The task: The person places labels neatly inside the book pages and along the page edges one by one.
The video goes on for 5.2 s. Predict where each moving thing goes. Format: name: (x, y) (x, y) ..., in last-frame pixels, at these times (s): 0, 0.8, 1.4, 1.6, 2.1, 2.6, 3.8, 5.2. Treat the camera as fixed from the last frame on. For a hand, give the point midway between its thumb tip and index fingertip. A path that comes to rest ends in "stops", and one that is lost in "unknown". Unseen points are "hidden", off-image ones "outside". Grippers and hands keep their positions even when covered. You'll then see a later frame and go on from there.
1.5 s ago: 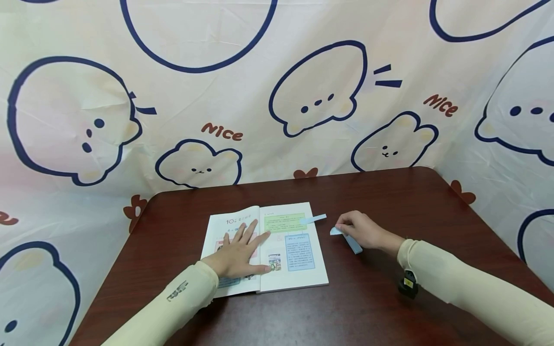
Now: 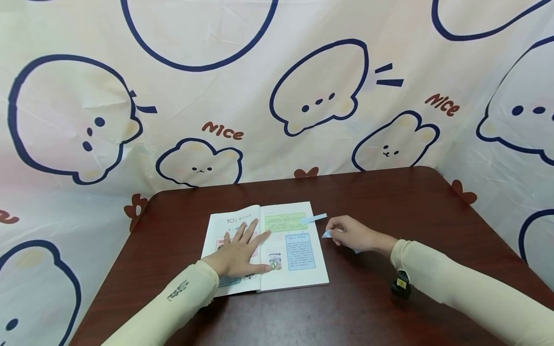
light blue sticky label: (327, 235) (317, 234) (309, 233) stops
right hand: (323, 235) (312, 238) (303, 236) stops

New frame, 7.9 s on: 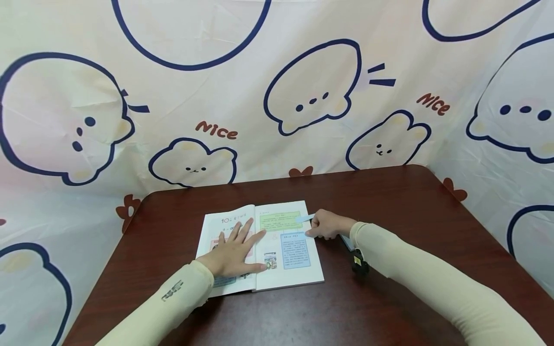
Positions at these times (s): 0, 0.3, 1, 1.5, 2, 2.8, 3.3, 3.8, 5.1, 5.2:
light blue sticky label: (303, 235) (303, 236) (305, 236) (306, 235) (307, 235) (314, 234) stops
right hand: (307, 234) (307, 236) (308, 237) (310, 238) (313, 237) (316, 230) (318, 228) (322, 228) (329, 242) (328, 244)

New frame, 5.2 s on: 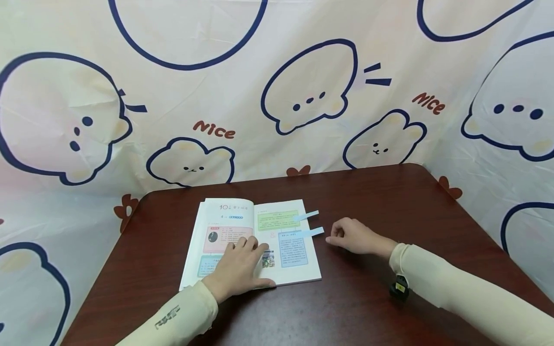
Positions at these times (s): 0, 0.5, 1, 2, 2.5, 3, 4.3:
left hand: (267, 267) (268, 269) (264, 261) (258, 247) (252, 262) (250, 258) (254, 232)

